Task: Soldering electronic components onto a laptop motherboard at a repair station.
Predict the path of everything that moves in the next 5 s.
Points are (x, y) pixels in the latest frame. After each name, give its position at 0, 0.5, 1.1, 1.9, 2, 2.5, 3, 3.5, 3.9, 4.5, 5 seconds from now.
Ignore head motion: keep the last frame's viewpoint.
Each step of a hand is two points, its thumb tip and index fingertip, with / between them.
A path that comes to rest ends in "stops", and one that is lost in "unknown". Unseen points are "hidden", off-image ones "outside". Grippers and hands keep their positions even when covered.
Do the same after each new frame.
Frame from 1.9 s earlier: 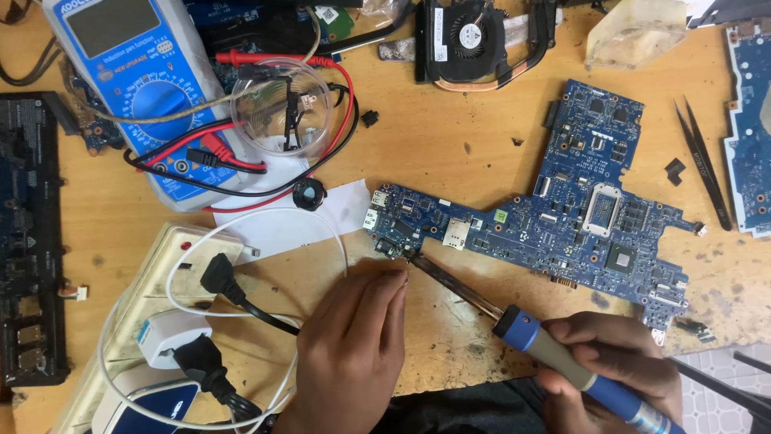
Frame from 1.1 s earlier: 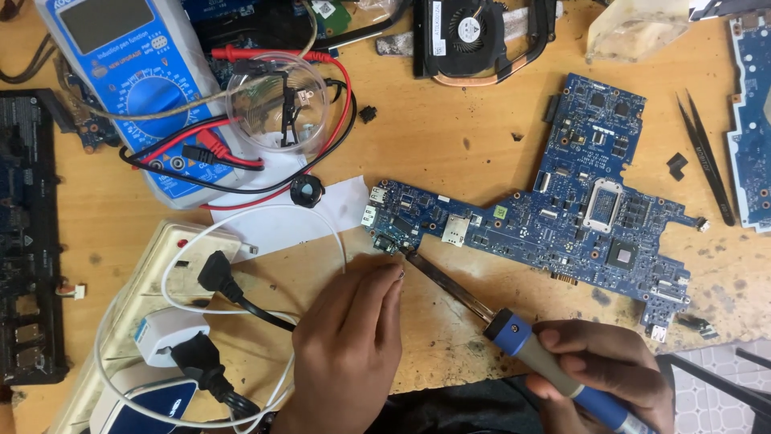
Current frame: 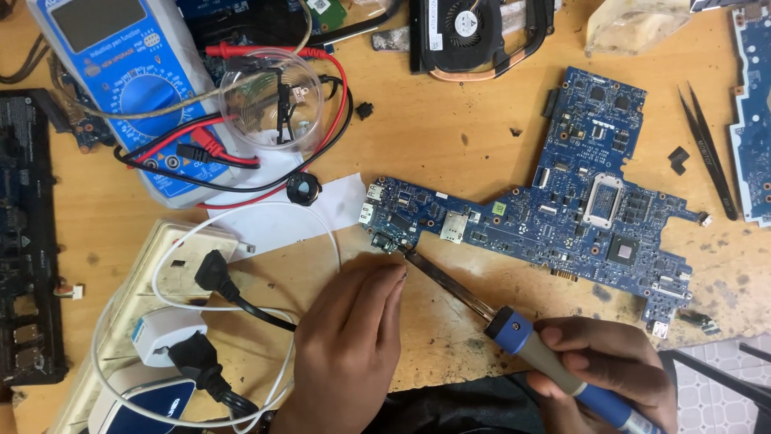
blue and grey soldering iron: (531, 348) (533, 348) (537, 347) (550, 349) (552, 347) (542, 345) (541, 343) (542, 342) (542, 341) (569, 348) (560, 318)
thin solder wire: (404, 262) (406, 261) (410, 260) (409, 268) (412, 278) (411, 302) (395, 291) (392, 312) (399, 327) (398, 330) (393, 346)
left hand: (399, 281)/(399, 268) (400, 279)/(400, 267) (402, 277)/(402, 265) (402, 284)/(402, 275) (406, 289)/(406, 279) (402, 301)/(402, 312) (388, 311)/(393, 307) (381, 337)/(387, 325) (390, 354)/(393, 340) (392, 358)/(397, 341) (389, 378)/(394, 361)
right hand: (539, 372)/(576, 370) (543, 376)/(577, 371) (544, 370)/(581, 372) (561, 372)/(597, 370) (565, 367)/(603, 368) (551, 369)/(589, 361) (552, 365)/(591, 364) (556, 365)/(594, 359) (553, 363)/(592, 359) (588, 354)/(627, 359) (583, 331)/(620, 325)

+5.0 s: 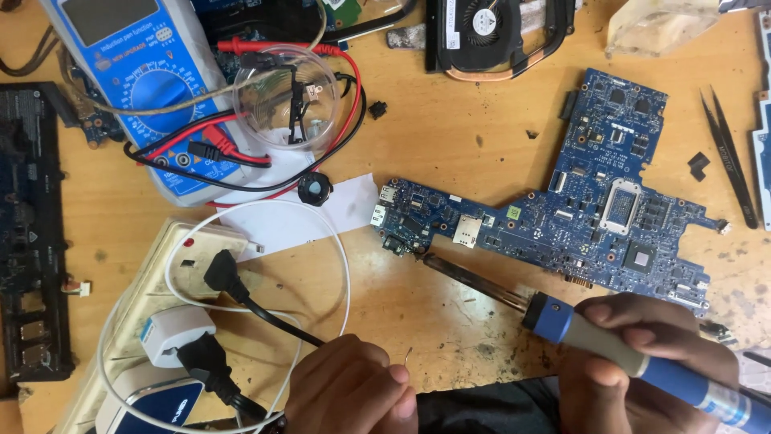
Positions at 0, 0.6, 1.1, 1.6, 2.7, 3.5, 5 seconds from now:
left hand: (402, 392)/(407, 373) (393, 388)/(388, 395) (397, 387)/(395, 386) (397, 388)/(400, 377) (397, 384)/(397, 384) (399, 382)/(401, 383) (395, 375)/(397, 390)
right hand: (601, 347)/(639, 341) (594, 348)/(637, 341) (592, 349)/(634, 345) (591, 350)/(634, 343) (585, 351)/(632, 342) (586, 348)/(631, 339) (584, 349)/(623, 352)

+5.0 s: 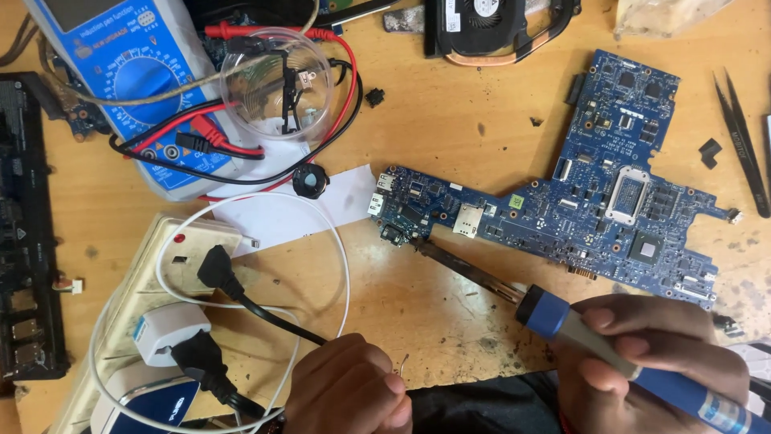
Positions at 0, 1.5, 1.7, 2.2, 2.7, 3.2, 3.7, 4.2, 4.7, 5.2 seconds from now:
left hand: (392, 378)/(393, 395) (401, 392)/(402, 381) (402, 394)/(402, 378) (403, 388)/(395, 395) (401, 388)/(396, 392) (401, 387)/(396, 391) (401, 387)/(404, 382) (403, 390)/(401, 392) (403, 390)/(408, 379) (403, 386)/(399, 390)

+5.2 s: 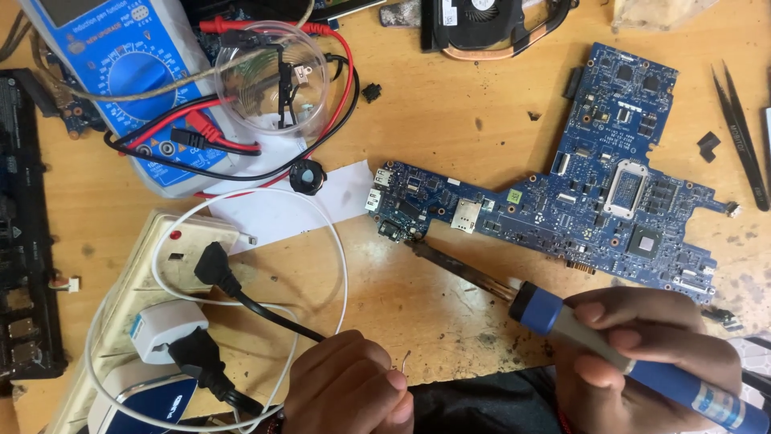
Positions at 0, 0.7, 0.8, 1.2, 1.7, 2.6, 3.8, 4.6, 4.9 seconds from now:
blue and grey soldering iron: (565, 323) (562, 318) (563, 316) (566, 320) (562, 316) (571, 322) (578, 328) stops
left hand: (401, 383)/(397, 387) (400, 384)/(398, 386) (402, 385)/(401, 381) (403, 384)/(401, 385) (404, 385)/(403, 381) (405, 383)/(397, 397) (407, 393)/(400, 405) (410, 396)/(409, 390) (410, 390)/(409, 392)
right hand: (586, 350)/(629, 346) (582, 348)/(623, 342) (585, 351)/(625, 343) (583, 345)/(625, 344) (583, 350)/(625, 342) (597, 357)/(631, 347) (604, 368)/(634, 349) (608, 364)/(637, 348) (614, 366)/(643, 355)

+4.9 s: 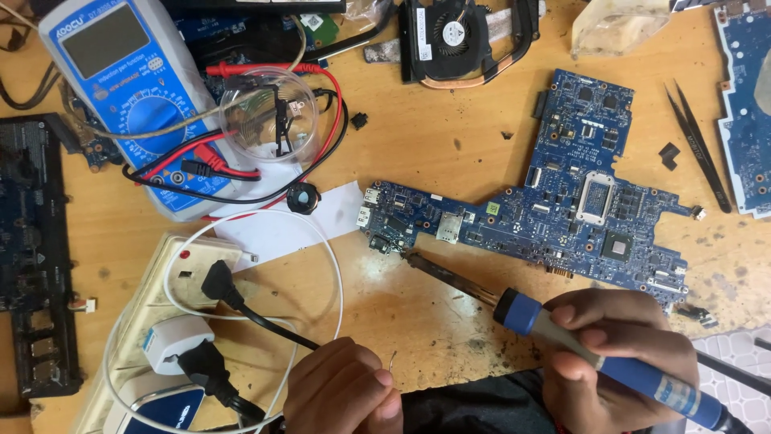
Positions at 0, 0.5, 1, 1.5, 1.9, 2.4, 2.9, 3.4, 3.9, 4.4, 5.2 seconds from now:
blue and grey soldering iron: (545, 327) (550, 328) (546, 327) (540, 322) (543, 324) (537, 322) (538, 322) (535, 320) (533, 320) (535, 324) (531, 318)
left hand: (388, 383)/(389, 387) (386, 383)/(388, 387) (390, 387)/(388, 385) (389, 384)/(383, 393) (388, 381)/(380, 401) (387, 384)/(386, 393) (388, 387)/(395, 379) (388, 385)/(396, 374) (388, 384)/(387, 388) (387, 385)/(390, 385) (387, 384)/(385, 390)
right hand: (569, 355)/(598, 346) (577, 353)/(606, 348) (571, 354)/(599, 346) (560, 350)/(591, 336) (561, 352)/(592, 342) (559, 354)/(590, 339) (556, 354)/(588, 338) (555, 353)/(587, 341) (554, 354)/(587, 340) stops

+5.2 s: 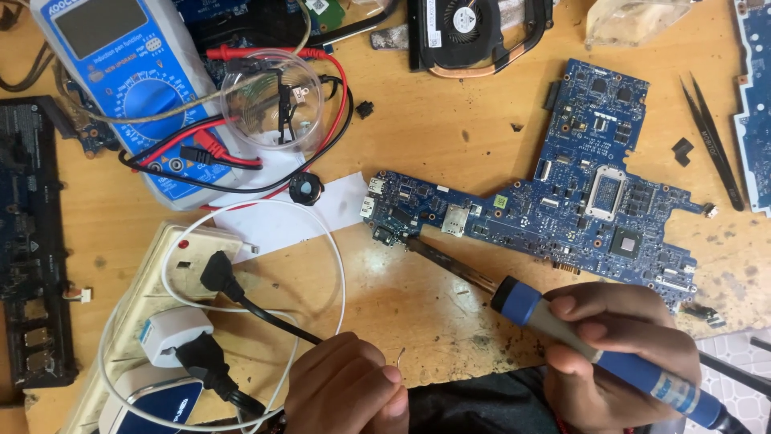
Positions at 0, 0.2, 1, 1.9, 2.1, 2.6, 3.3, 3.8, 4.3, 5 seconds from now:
left hand: (395, 382)/(392, 387) (395, 382)/(394, 389) (394, 383)/(401, 379) (396, 382)/(401, 378) (395, 384)/(401, 379) (395, 382)/(402, 378) (395, 383)/(400, 380) (395, 381)/(404, 370) (396, 382)/(399, 382) (395, 380)/(405, 372)

